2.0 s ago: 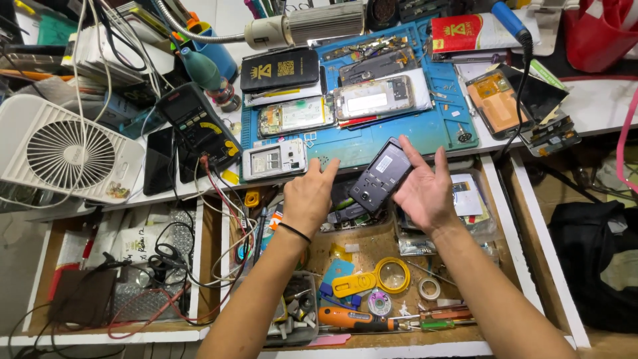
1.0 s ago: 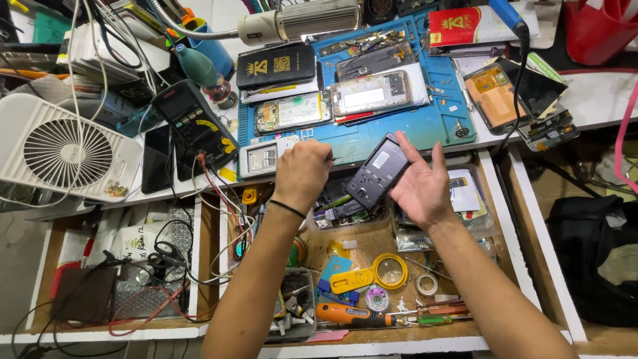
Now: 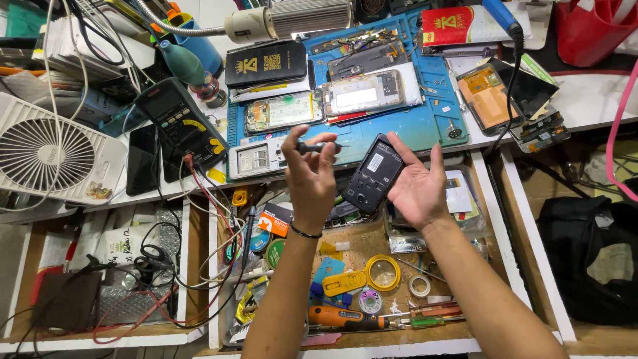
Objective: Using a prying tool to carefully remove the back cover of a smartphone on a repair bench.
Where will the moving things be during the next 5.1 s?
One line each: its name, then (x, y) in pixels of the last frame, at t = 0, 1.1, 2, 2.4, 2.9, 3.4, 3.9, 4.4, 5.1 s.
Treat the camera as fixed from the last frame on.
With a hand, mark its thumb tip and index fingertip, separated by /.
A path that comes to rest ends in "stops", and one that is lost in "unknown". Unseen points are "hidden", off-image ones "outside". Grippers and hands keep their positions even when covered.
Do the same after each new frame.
black smartphone: (374, 175) (365, 167) (373, 164) (377, 164) (378, 165) (381, 165) (385, 166) (389, 167) (373, 174)
small precision screwdriver: (319, 148) hidden hidden (396, 162) (397, 159) (396, 166) (398, 169) (396, 167) (351, 146)
left hand: (330, 144)/(306, 125) (398, 181)/(415, 168) (401, 164)/(400, 153) (398, 166)/(403, 154) (405, 160)/(401, 142) (400, 176)/(400, 135) (407, 181)/(408, 134) (398, 181)/(403, 133) (360, 154)/(356, 142)

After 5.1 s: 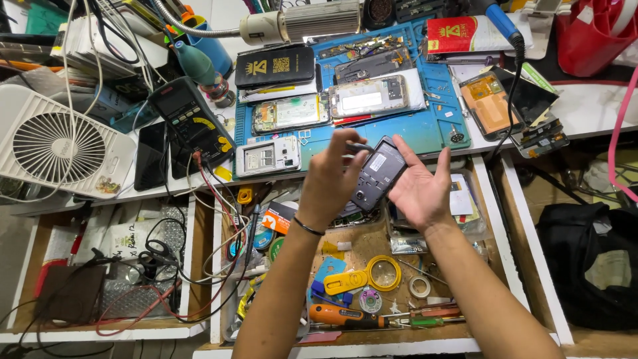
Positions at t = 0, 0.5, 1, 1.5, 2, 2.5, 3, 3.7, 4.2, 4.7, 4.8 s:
black smartphone: (377, 175) (375, 174) (374, 174) (375, 175) (375, 175) (377, 175) (374, 175) (378, 184) (378, 189) (366, 191) (368, 191)
small precision screwdriver: (357, 147) (320, 169) hidden hidden hidden hidden hidden hidden hidden hidden hidden
left hand: (366, 155)/(362, 142) (322, 176)/(316, 177) (316, 188)/(329, 163) (307, 185)/(322, 150) (303, 191)/(322, 163) (306, 203)/(318, 176) (383, 204)/(346, 155) (374, 203)/(364, 174) (372, 205)/(365, 177) (353, 193)/(350, 171) (361, 194)/(360, 174)
right hand: (452, 147)/(393, 135) (450, 148)/(394, 135) (451, 148)/(394, 135) (452, 147)/(395, 133) (452, 147)/(395, 134) (454, 147)/(395, 133) (452, 152)/(394, 134) (390, 173)/(384, 152) (386, 175)/(377, 159) (362, 196)/(342, 172) (367, 188)/(356, 157)

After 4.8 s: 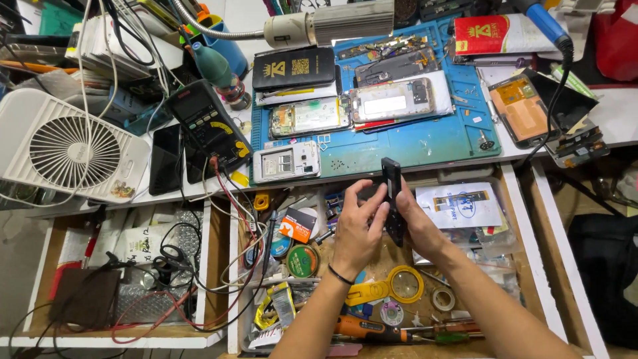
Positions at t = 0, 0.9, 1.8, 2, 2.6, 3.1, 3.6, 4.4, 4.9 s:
black smartphone: (393, 201) (387, 199) (382, 212) (376, 211) (383, 200) (382, 199) (386, 200) (385, 210) (385, 187)
left hand: (385, 205)/(384, 184) (382, 215)/(377, 192) (373, 215)/(377, 213) (362, 208)/(369, 209) (377, 212)/(382, 208) (372, 204)/(380, 205) (378, 216)/(379, 211) (375, 221)/(377, 211) (370, 221)/(374, 209)
right hand: (393, 199)/(381, 166) (377, 233)/(386, 168) (381, 236)/(370, 186) (374, 238)/(368, 183) (381, 232)/(382, 174) (375, 233)/(381, 174) (379, 234)/(383, 173) (384, 237)/(373, 185) (398, 213)/(409, 151)

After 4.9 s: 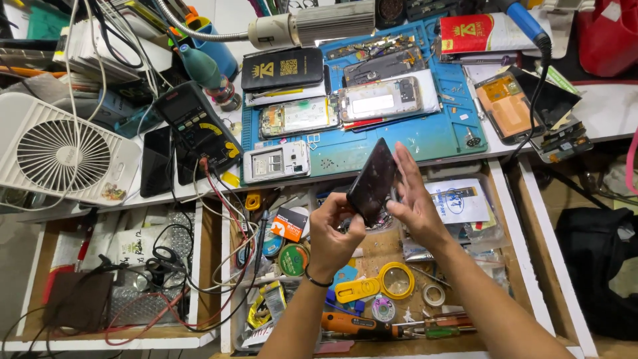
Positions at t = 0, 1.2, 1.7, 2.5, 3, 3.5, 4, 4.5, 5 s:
black smartphone: (373, 182) (404, 177) (398, 182) (403, 181) (390, 190) (378, 190) (378, 189) (379, 186) (375, 189)
left hand: (359, 217)/(362, 205) (384, 220)/(387, 206) (395, 225)/(394, 209) (396, 224)/(395, 215) (386, 222)/(387, 209) (379, 217)/(376, 206) (380, 218)/(377, 208) (376, 214)/(374, 199) (368, 207)/(369, 201)
right hand: (385, 208)/(396, 147) (407, 180)/(434, 136) (396, 197)/(409, 147) (402, 204)/(405, 145) (380, 211)/(400, 146) (380, 227)/(387, 154) (379, 229)/(383, 156) (380, 225)/(384, 155) (373, 231)/(375, 159)

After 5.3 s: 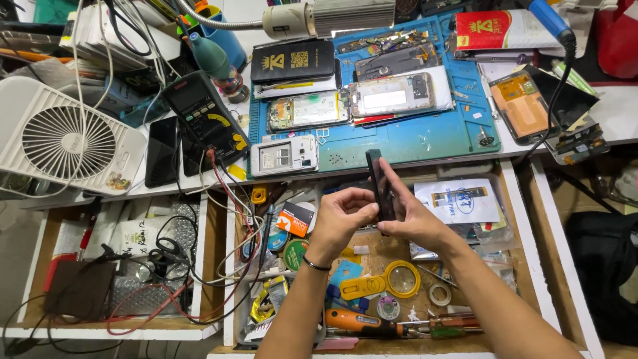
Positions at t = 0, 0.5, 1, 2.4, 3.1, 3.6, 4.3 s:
black smartphone: (381, 188) (381, 186) (388, 193) (382, 176) (433, 170) (423, 178) (402, 188)
left hand: (379, 208)/(376, 195) (374, 201)/(373, 192) (360, 195)/(340, 155) (341, 186)/(327, 159) (365, 218)/(365, 208) (361, 204)/(357, 201) (359, 191)/(357, 182)
right hand: (380, 225)/(384, 157) (377, 224)/(384, 153) (427, 189)/(366, 191) (455, 157)/(395, 171) (419, 177)/(410, 164) (420, 180)/(411, 170) (394, 192)/(394, 181)

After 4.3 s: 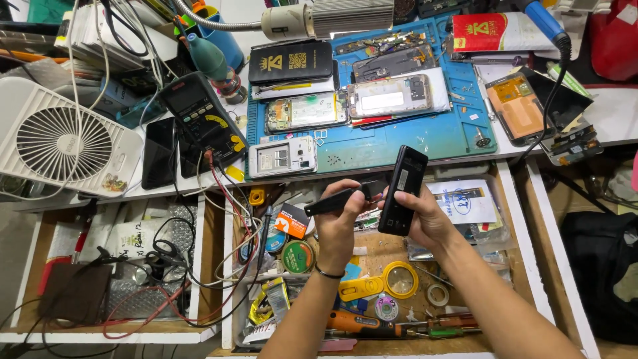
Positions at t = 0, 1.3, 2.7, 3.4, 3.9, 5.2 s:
black smartphone: (403, 190) (407, 195) (396, 205) (404, 205) (400, 208) (396, 208)
black-handled prying tool: (342, 198) (356, 217) (345, 211) (344, 206) stops
left hand: (360, 193)/(358, 185) (380, 201)/(378, 193) (367, 193)/(364, 182) (373, 195)/(373, 184) (367, 197)/(370, 189) (370, 201)/(372, 194)
right hand: (394, 195)/(395, 184) (386, 200)/(404, 176) (385, 200)/(388, 191) (382, 203)/(396, 187) (378, 204)/(389, 193) (374, 202)/(389, 193)

